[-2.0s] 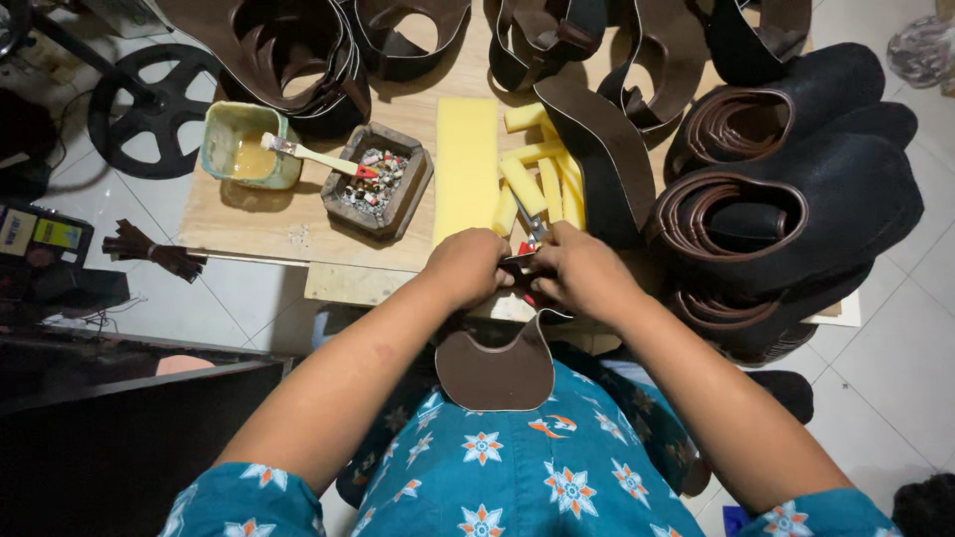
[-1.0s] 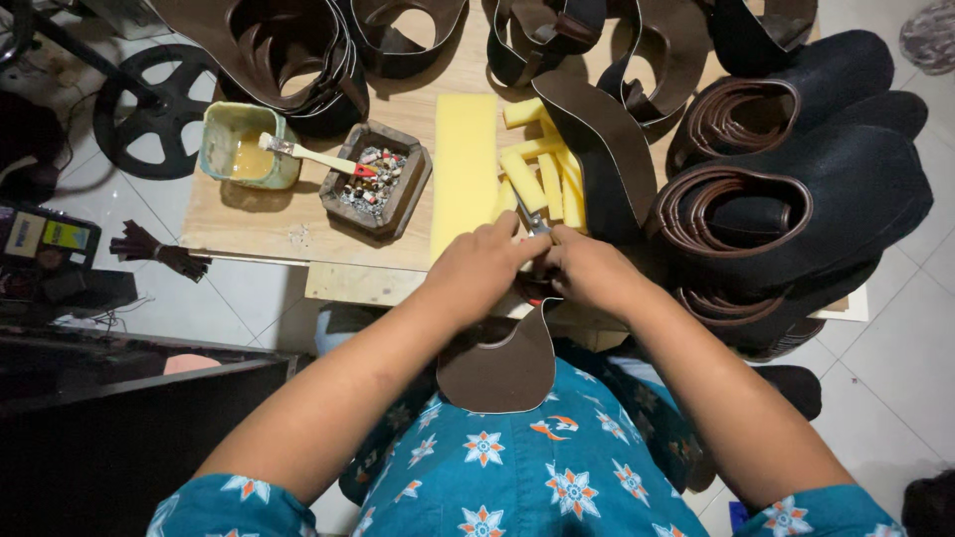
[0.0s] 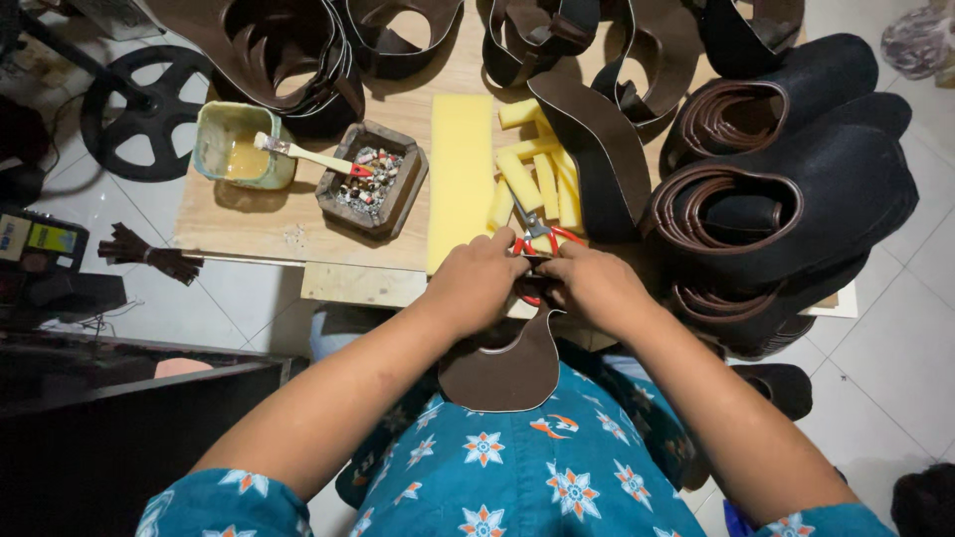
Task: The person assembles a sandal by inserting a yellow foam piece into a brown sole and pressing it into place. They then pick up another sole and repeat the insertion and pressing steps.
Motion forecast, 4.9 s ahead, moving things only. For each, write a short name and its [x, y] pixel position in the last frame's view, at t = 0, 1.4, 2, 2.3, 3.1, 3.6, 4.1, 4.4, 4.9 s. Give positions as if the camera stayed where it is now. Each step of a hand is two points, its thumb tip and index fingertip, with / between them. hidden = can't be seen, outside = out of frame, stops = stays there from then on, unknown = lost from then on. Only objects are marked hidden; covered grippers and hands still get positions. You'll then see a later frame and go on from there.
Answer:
black and brown leather shoe upper: [503, 359] [504, 357] [502, 357] [500, 359] [471, 169] [580, 182] [540, 185] [601, 217] [466, 356]
left hand: [508, 281]/[518, 274] [504, 278]/[520, 260] [505, 259]/[511, 235] [501, 263]/[501, 227] [489, 300]/[494, 281] [494, 252]/[493, 223] [490, 246]/[489, 218] [500, 273]/[499, 219] [499, 290]/[507, 262]
right hand: [556, 294]/[544, 271] [542, 274]/[556, 266] [523, 268]/[531, 250] [514, 274]/[523, 248] [545, 223]/[552, 201] [529, 230]/[523, 245] [530, 241]/[515, 259] [533, 235]/[523, 230] [517, 290]/[509, 287]

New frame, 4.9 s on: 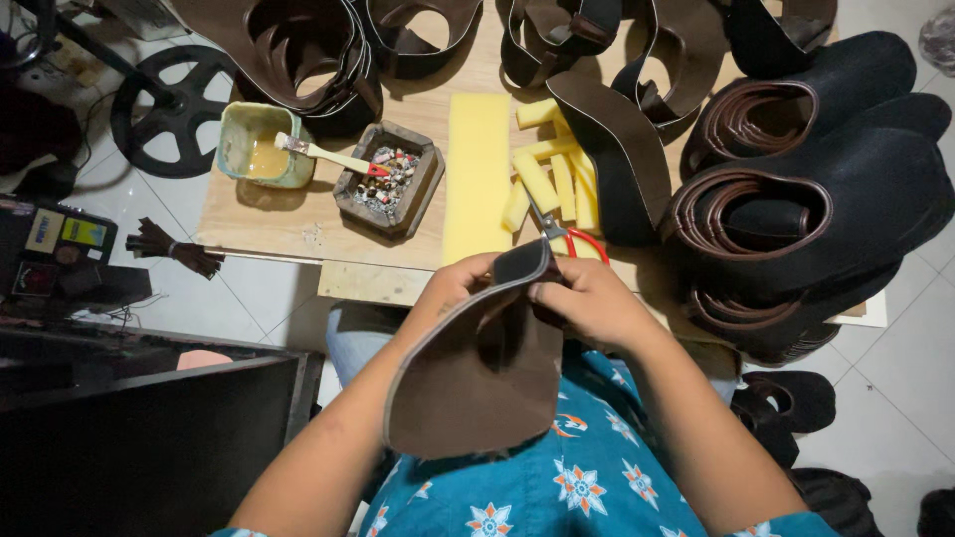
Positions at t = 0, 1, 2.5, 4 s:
black and brown leather shoe upper: [480, 358] [420, 328] [443, 301] [451, 297]
left hand: [514, 293]/[523, 264] [493, 304]/[493, 289] [537, 285]/[539, 282] [550, 279]/[539, 283]
right hand: [532, 292]/[524, 289] [508, 298]/[517, 303] [565, 280]/[569, 265] [560, 279]/[561, 260]

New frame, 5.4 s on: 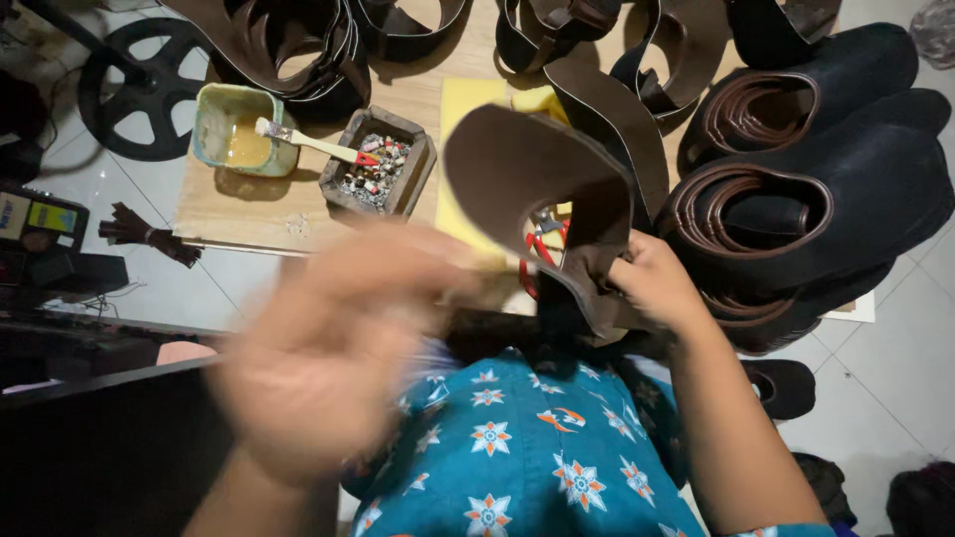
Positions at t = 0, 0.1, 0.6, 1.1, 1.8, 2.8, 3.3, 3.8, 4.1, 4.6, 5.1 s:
black and brown leather shoe upper: [549, 186] [595, 217] [453, 394] [483, 404] [614, 373] [485, 365] [491, 390] [464, 366] [429, 333] [419, 349] [433, 334]
left hand: [409, 302]/[429, 265] [299, 194]/[285, 173] [501, 358]/[513, 323] [506, 313]/[504, 276] [506, 306]/[505, 257] [519, 312]/[527, 279] [514, 316]/[517, 286] [508, 336]/[513, 306] [491, 305]/[499, 290] [496, 302]/[499, 304] [513, 310]/[517, 277]
right hand: [592, 263]/[583, 252] [588, 274]/[584, 263] [551, 331]/[527, 310] [543, 317]/[547, 299] [543, 357]/[525, 309] [525, 307]/[517, 289] [523, 322]/[522, 296] [515, 313]/[527, 312] [508, 322]/[537, 308] [515, 314]/[528, 294] [526, 298]/[521, 304]

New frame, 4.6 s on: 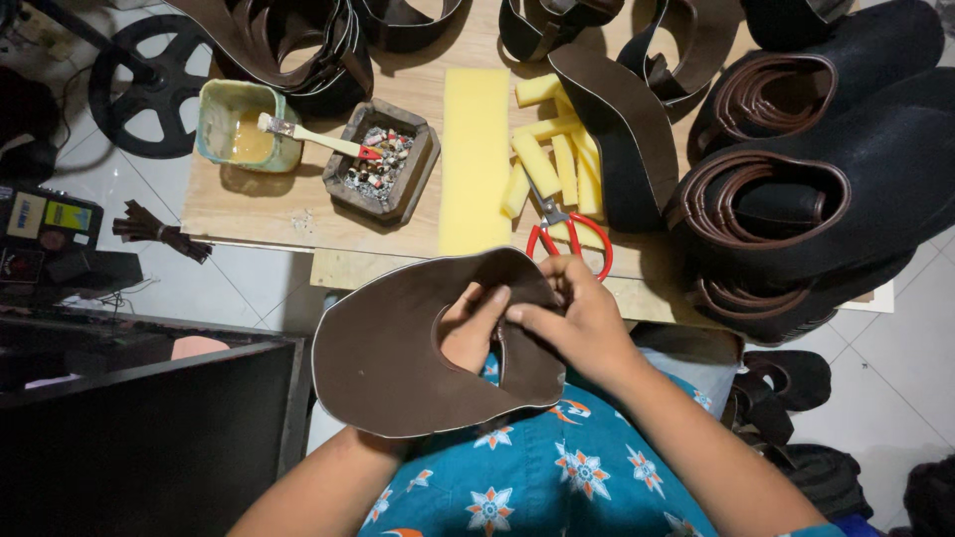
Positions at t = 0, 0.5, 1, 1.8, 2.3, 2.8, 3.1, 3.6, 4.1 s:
black and brown leather shoe upper: [425, 343] [439, 328] [477, 292] [447, 281] [439, 358] [478, 387] [469, 403] [477, 392] [440, 360]
left hand: [502, 296]/[505, 298] [520, 303]/[524, 270] [528, 313]/[522, 282] [520, 315]/[522, 292] [531, 319]/[541, 302] [526, 311]/[519, 301] [514, 321]/[520, 294] [497, 296]/[493, 285] [524, 296]/[525, 299]
right hand: [522, 308]/[535, 287] [533, 291]/[528, 298] [539, 274]/[535, 280] [551, 291]/[538, 285] [538, 321]/[531, 299] [541, 298]/[539, 259] [537, 308]/[547, 271] [557, 279]/[545, 275] [539, 294]/[535, 289]

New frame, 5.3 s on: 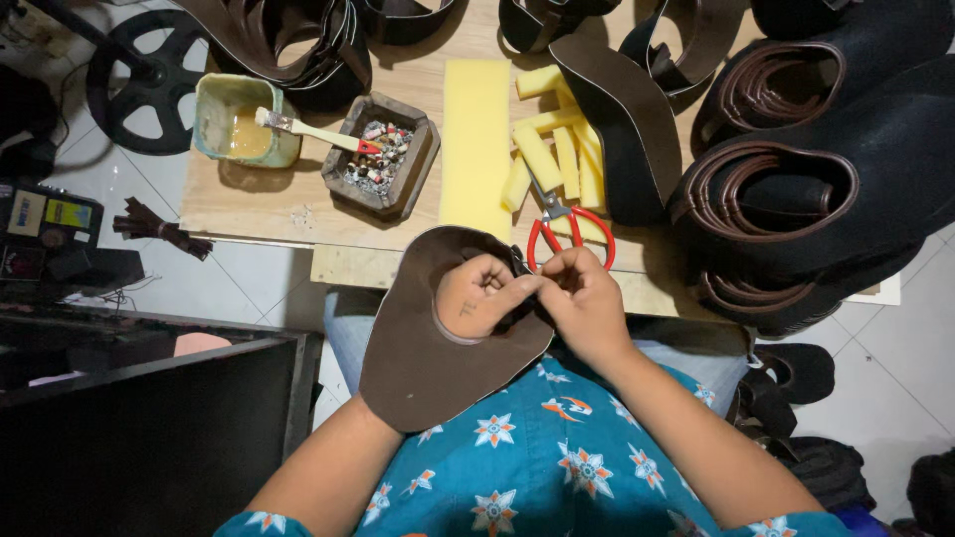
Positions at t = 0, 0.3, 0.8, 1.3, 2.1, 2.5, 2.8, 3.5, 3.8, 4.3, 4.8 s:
black and brown leather shoe upper: [445, 351] [445, 347] [454, 343] [454, 346] [454, 337] [480, 358] [499, 352] [461, 387] [462, 389] [476, 397] [489, 389]
left hand: [530, 287]/[511, 295] [523, 289]/[508, 299] [517, 294]/[499, 300] [518, 290]/[502, 289] [529, 315]/[528, 274] [499, 277]/[497, 278] [506, 290]/[517, 282] [508, 288]/[511, 290] [512, 289]/[515, 283] [510, 297]/[519, 285] [512, 291]/[512, 289]
right hand: [541, 283]/[550, 274] [547, 277]/[552, 270] [541, 284]/[532, 273] [535, 301]/[524, 282] [531, 301]/[519, 286] [552, 294]/[536, 281] [527, 312]/[521, 289] [519, 313]/[552, 315] [519, 312]/[529, 291] [528, 318]/[526, 315] [530, 311]/[530, 300]

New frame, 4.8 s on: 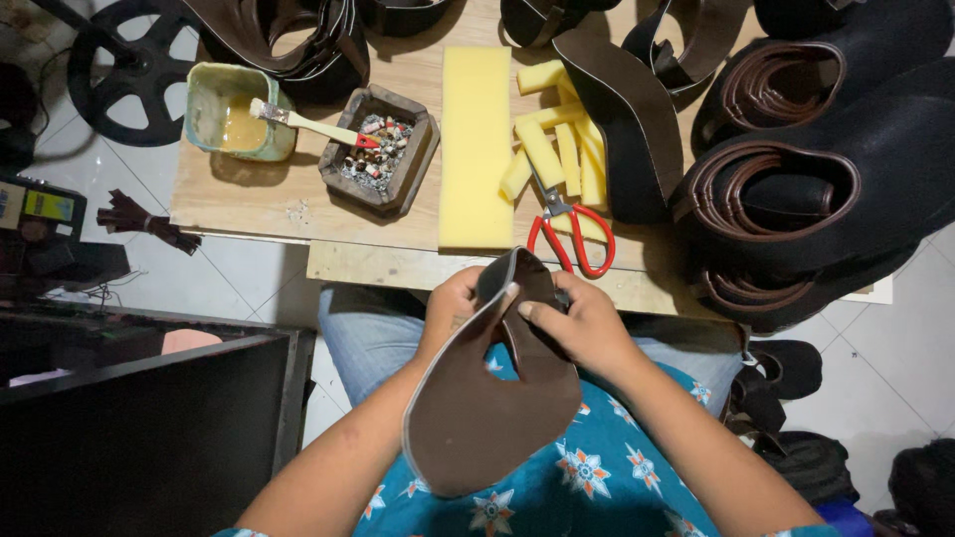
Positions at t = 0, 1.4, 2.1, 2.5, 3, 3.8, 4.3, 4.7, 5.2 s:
black and brown leather shoe upper: [489, 388] [463, 356] [519, 205] [602, 214] [597, 206] [597, 174] [535, 175] [575, 219] [465, 243]
left hand: [513, 289]/[513, 286] [522, 339]/[511, 269] [531, 309]/[511, 243] [541, 233]/[528, 208] [516, 236]/[524, 219] [497, 251]/[502, 238] [497, 240]/[506, 243] [518, 266]/[525, 245] [616, 363]/[590, 253]
right hand: [531, 309]/[530, 297] [531, 283]/[540, 284] [585, 235]/[599, 252] [577, 251]/[574, 222] [568, 230]/[555, 218] [574, 228]/[576, 220] [556, 243]/[552, 235] [560, 242]/[559, 232] [574, 287]/[615, 202]

